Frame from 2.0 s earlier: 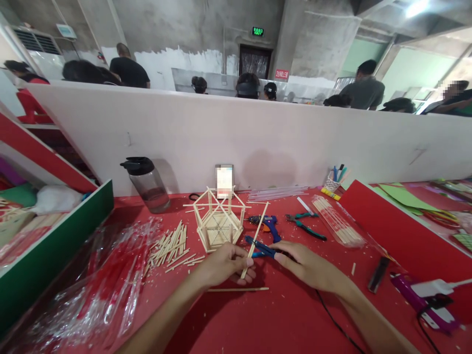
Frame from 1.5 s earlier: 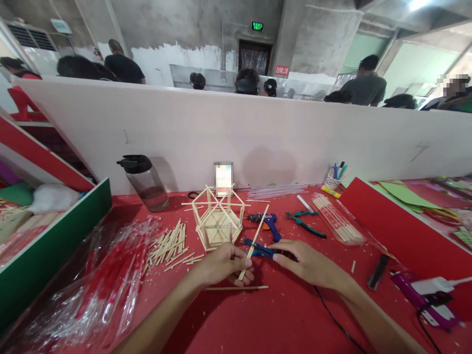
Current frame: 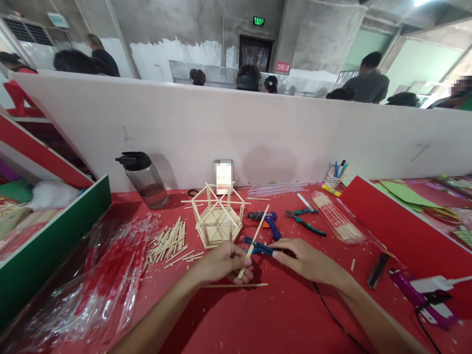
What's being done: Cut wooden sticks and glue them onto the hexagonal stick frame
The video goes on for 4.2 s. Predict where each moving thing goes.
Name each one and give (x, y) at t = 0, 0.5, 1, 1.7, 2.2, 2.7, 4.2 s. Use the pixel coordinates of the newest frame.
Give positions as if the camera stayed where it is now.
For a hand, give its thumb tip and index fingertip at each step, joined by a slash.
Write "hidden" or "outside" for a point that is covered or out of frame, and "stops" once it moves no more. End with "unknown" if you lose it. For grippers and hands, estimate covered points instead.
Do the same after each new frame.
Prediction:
dark blue long-handled cutters: (268, 251) (269, 251) (269, 251) (268, 252) (283, 251) (264, 270) (306, 247)
wooden stick piece: (249, 256) (249, 256) (249, 256) (248, 258) (240, 261) hidden (264, 251)
long wooden stick: (260, 224) (260, 224) (261, 225) (261, 227) (273, 233) (248, 256) hidden
left hand: (260, 261)/(253, 275) (260, 261)/(252, 275) (260, 261)/(252, 276) (258, 263)/(251, 276) (235, 269)/(234, 268) (250, 273)/(266, 252) (242, 268)/(256, 269)
right hand: (272, 253)/(265, 250) (272, 254)/(264, 251) (272, 254)/(265, 251) (269, 256)/(267, 258) (282, 253)/(280, 255) (265, 275)/(266, 271) (298, 241)/(306, 233)

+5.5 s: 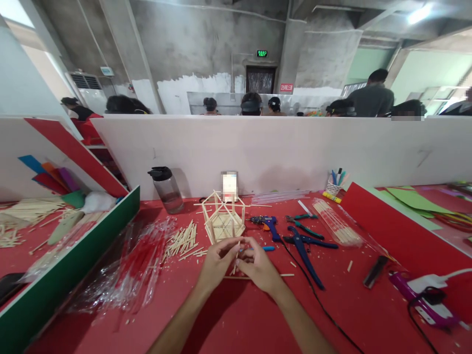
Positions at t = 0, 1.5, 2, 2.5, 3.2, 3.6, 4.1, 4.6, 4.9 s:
dark blue long-handled cutters: (304, 251) (304, 234) (244, 251) (239, 251) (239, 250) (238, 250) (238, 250) (241, 253) (245, 252)
wooden stick piece: (237, 256) (230, 250) (224, 253) stops
short wooden stick: (236, 267) (220, 264) stops
left hand: (240, 247)/(244, 240) (232, 243)/(232, 243) (229, 243)/(230, 250) (230, 243)/(229, 251) (231, 243)/(228, 254) (231, 243)/(228, 253) (231, 244)/(228, 254) (233, 246)/(230, 258) (230, 244)/(229, 254)
right hand: (233, 263)/(235, 245) (302, 239)/(305, 234) (250, 255)/(244, 246) (243, 256)/(234, 244) (244, 255)/(233, 243) (243, 253)/(232, 245) (244, 255)/(233, 248) (246, 257)/(238, 251) (251, 253)/(248, 265)

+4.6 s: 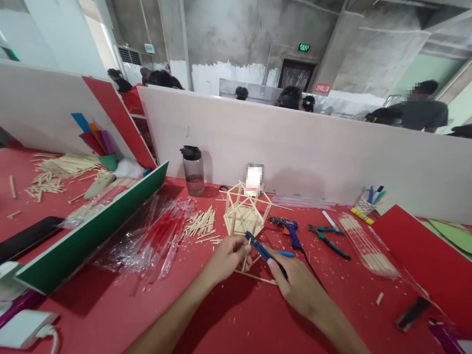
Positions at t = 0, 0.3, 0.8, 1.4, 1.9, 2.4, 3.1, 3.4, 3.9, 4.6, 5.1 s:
dark blue long-handled cutters: (266, 255) (269, 254) (262, 265) (260, 261) (259, 262) (258, 260) (257, 259) (256, 257) (256, 257) (301, 251) (327, 268)
wooden stick piece: (246, 256) (248, 253) (236, 229) (234, 230) (233, 230) (233, 230) (233, 230) (232, 230) (232, 231) (235, 234) (257, 249)
left hand: (257, 245)/(250, 256) (257, 242)/(251, 252) (238, 228)/(236, 233) (236, 228)/(234, 234) (234, 227)/(231, 233) (232, 228)/(231, 234) (231, 228)/(230, 234) (231, 228)/(230, 234) (232, 229)/(231, 235) (235, 230)/(228, 227) (249, 238)/(250, 240)
right hand: (269, 260)/(258, 251) (274, 257)/(266, 268) (268, 265)/(260, 283) (264, 262)/(258, 284) (263, 260)/(256, 283) (262, 258)/(256, 282) (261, 258)/(253, 278) (260, 258)/(254, 283) (260, 259)/(254, 284) (305, 259)/(298, 259) (323, 260)/(334, 259)

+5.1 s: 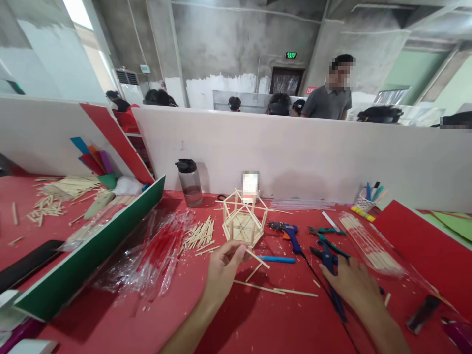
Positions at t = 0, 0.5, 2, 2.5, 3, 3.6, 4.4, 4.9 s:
dark blue long-handled cutters: (330, 271) (327, 257) stops
wooden stick piece: (255, 257) (256, 257) (246, 233) (223, 198) (226, 201) (230, 197) stops
left hand: (245, 247)/(248, 249) (253, 255)/(250, 258) (229, 231)/(228, 238) (219, 199)/(215, 206) (224, 202)/(220, 209) stops
right hand: (326, 263)/(337, 261) (266, 261)/(258, 262) (253, 235)/(249, 238) (262, 223)/(255, 227) (264, 222)/(261, 227) (275, 225)/(264, 226) (263, 210)/(263, 215) (262, 220)/(259, 219)

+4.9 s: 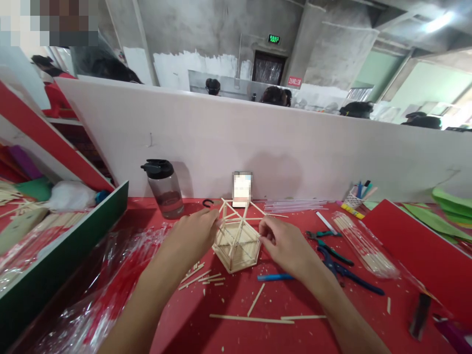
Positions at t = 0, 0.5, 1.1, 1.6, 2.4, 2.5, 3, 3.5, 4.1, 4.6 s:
wooden stick piece: (223, 209) (222, 209) (223, 209) (223, 207) (223, 208) (222, 208) (223, 209) (223, 208) (222, 209) (249, 224)
left hand: (216, 220)/(213, 227) (217, 221)/(217, 222) (217, 220)/(215, 224) (217, 220)/(214, 224) (215, 220)/(213, 225) (216, 220)/(214, 225) (217, 220)/(214, 225) (217, 220)/(215, 224) (219, 218)/(217, 222) (237, 222)/(240, 231)
right hand: (265, 238)/(262, 238) (272, 244)/(255, 241) (278, 245)/(269, 247) (291, 253)/(286, 256) (276, 277)/(277, 282) (274, 280)/(275, 287) (283, 291)/(283, 305) (262, 207)/(252, 205) (270, 195)/(263, 193) (262, 228)/(257, 226)

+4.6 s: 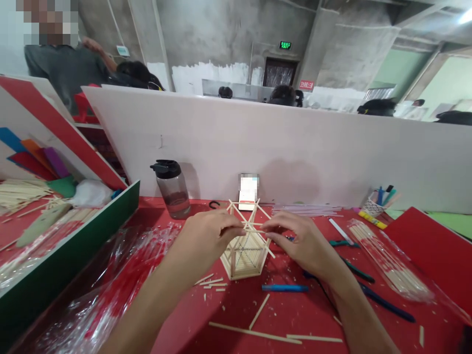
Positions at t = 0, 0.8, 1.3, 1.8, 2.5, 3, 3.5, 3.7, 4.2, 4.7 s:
wooden stick piece: (252, 228) (256, 232) (251, 236) (241, 247) (242, 246) (245, 240) (224, 233) (230, 239) (234, 240) (235, 239)
left hand: (239, 225)/(243, 234) (232, 234)/(240, 239) (230, 238)/(239, 242) (225, 241)/(230, 242) (229, 241)/(230, 243) (234, 237)/(239, 234) (212, 219)/(213, 231) (225, 224)/(224, 239) (235, 230)/(233, 247) (237, 232)/(234, 243)
right hand: (266, 233)/(260, 230) (272, 231)/(265, 229) (263, 237)/(258, 237) (256, 246)/(251, 251) (255, 246)/(252, 251) (258, 244)/(254, 246) (240, 255)/(236, 256) (238, 254)/(232, 256) (239, 253)/(233, 259) (237, 252)/(236, 261)

